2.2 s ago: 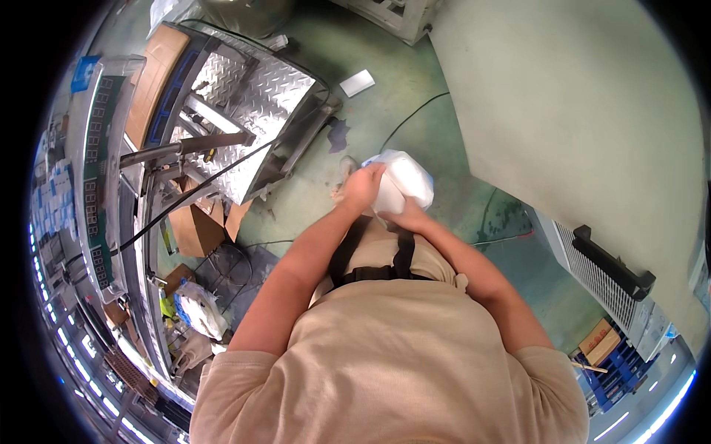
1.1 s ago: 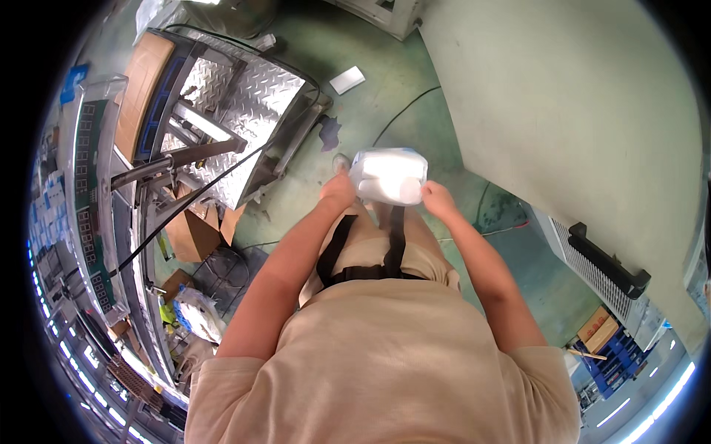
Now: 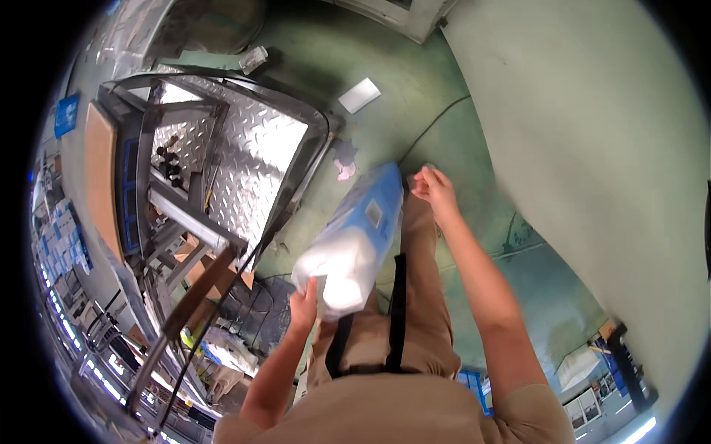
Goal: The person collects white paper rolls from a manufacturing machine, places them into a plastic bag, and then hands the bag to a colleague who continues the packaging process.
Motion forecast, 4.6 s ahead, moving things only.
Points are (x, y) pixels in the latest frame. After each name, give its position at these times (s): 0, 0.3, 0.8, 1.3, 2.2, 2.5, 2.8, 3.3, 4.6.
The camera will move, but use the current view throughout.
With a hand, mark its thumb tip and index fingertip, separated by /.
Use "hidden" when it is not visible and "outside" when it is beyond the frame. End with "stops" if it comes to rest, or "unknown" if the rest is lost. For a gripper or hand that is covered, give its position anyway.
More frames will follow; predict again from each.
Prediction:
blue and white plastic bag of paper rolls: (351, 244) (352, 240) (353, 222) (340, 214) (358, 190) (372, 175) (440, 250) (521, 353) (588, 346)
white paper roll: (359, 95) (359, 95) (357, 99) (376, 106) (519, 371) (497, 414) (503, 405) (497, 431) hidden
left hand: (312, 281)/(316, 299) (312, 297)/(315, 294) (316, 274)/(320, 273) (321, 268)/(328, 269) (337, 214)/(331, 222) (343, 182)/(340, 194) (417, 243)/(407, 244) (528, 344)/(517, 349) (594, 341)/(589, 336)
right hand: (423, 172)/(417, 183) (416, 155)/(420, 140) (373, 102)/(357, 87) (377, 111)/(384, 100) (533, 359)/(505, 321) (499, 404)/(503, 380) (498, 401)/(508, 384) (489, 433)/(499, 423) (542, 385)/(543, 379)

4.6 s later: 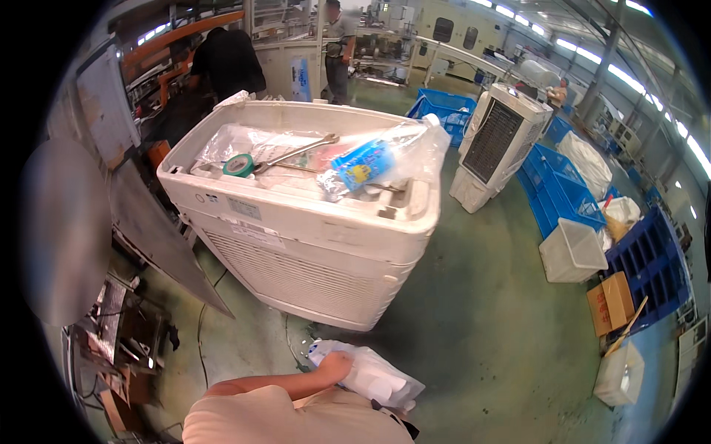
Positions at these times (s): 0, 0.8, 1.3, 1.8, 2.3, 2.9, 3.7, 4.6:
blue and white plastic bag of paper rolls: (369, 375) (442, 335) (493, 272) (548, 239) (552, 209) (543, 191) (556, 154) (535, 130)
white paper roll: hidden (546, 379) (569, 311) (592, 276) (586, 243) (586, 195) (582, 154) (557, 167)
left hand: (352, 359)/(349, 362) (425, 344)/(418, 356) (483, 274)/(482, 283) (538, 231)/(538, 239) (546, 205)/(544, 211) (536, 181)/(534, 185) (549, 148)/(549, 150) (535, 131)/(536, 134)
right hand: outside (556, 377)/(547, 372) (580, 314)/(571, 307) (600, 276)/(592, 273) (594, 243)/(586, 242) (591, 196)/(585, 194) (586, 156)/(579, 152) (561, 166)/(558, 170)

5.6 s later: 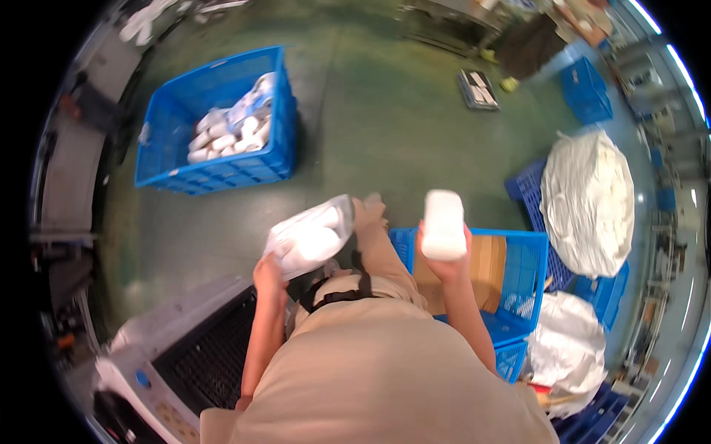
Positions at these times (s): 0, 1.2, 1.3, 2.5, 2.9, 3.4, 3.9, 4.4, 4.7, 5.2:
blue and white plastic bag of paper rolls: (310, 236) (372, 41) (373, 37) outside outside outside outside outside outside outside
white paper roll: (443, 225) (476, 124) (472, 121) outside outside outside outside outside outside outside
left hand: (272, 249)/(278, 254) (346, 42)/(349, 47) (348, 39)/(351, 44) outside outside outside outside outside outside outside
right hand: (466, 224)/(443, 213) (476, 119)/(473, 127) (473, 118)/(471, 127) outside outside outside outside outside outside outside

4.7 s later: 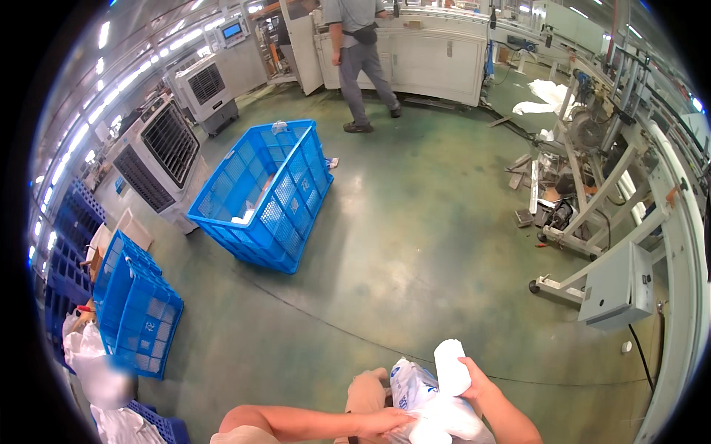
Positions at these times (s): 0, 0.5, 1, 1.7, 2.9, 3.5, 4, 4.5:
blue and white plastic bag of paper rolls: (428, 405) (416, 434) (410, 436) (414, 442) outside stops
white paper roll: (451, 367) (450, 398) (446, 404) (457, 409) outside outside outside outside
left hand: (415, 419)/(413, 430) (406, 436)/(405, 443) (392, 437)/(385, 434) (398, 441)/(385, 439) outside/(434, 438) outside/(423, 437) (405, 440)/(424, 431) (423, 430)/(441, 432)
right hand: (460, 359)/(445, 362) (457, 393)/(443, 393) (454, 400)/(440, 397) (476, 408)/(457, 400) outside outside outside outside/(480, 439)

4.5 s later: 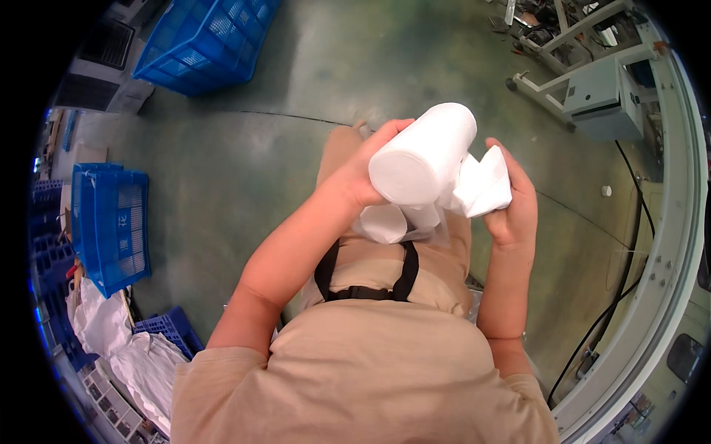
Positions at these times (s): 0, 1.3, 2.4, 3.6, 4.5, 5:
white paper roll: (422, 153) (394, 148) (380, 173) (331, 135) (429, 151) (441, 159)
torn piece of white tissue: hidden hidden hidden (556, 254) (477, 299) (440, 339)
left hand: (412, 126)/(437, 132) (372, 114)/(405, 124) (362, 139)/(391, 145) (291, 107)/(360, 99) (435, 108)/(464, 145) (452, 133)/(470, 168)
right hand: (507, 151)/(490, 141) (458, 190)/(466, 182) (506, 173)/(495, 167) (589, 232)/(563, 246) (501, 276)/(489, 276) (463, 321)/(462, 312)

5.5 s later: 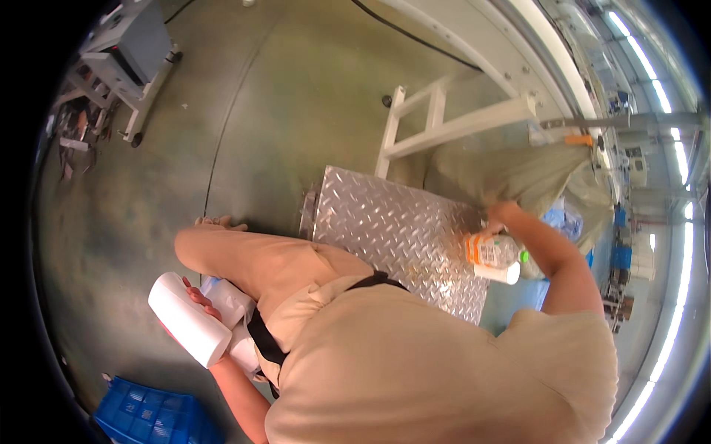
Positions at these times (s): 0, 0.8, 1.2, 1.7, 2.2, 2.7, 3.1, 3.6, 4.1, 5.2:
white paper roll: (190, 320) (195, 325) (202, 327) (201, 321) (205, 316) (205, 309) (197, 324) (191, 355) (199, 356) (186, 366)
torn piece of white tissue: (421, 240) (481, 223) (429, 197) (438, 202) hidden hidden hidden hidden hidden hidden
clear bottle with green cap and orange label: (494, 251) (453, 246) (384, 218) (384, 205) (383, 209) (348, 209) (229, 198) (158, 316) (151, 298) (166, 312)
left hand: (166, 321)/(184, 280) (167, 343)/(182, 294) (173, 345)/(184, 296) (174, 345)/(175, 300) (172, 332)/(175, 294) (182, 327)/(188, 293) (178, 345)/(174, 312) (171, 376)/(161, 332) (176, 376)/(166, 331) (168, 389)/(150, 345)
right hand: (487, 240)/(495, 222) (450, 245)/(457, 241) (382, 198)/(392, 216) (412, 187)/(407, 188) (395, 230)/(394, 197) (362, 215)/(359, 179) (260, 196)/(242, 140) (204, 252)/(135, 253) (188, 225)/(124, 251) (198, 241)/(129, 277)

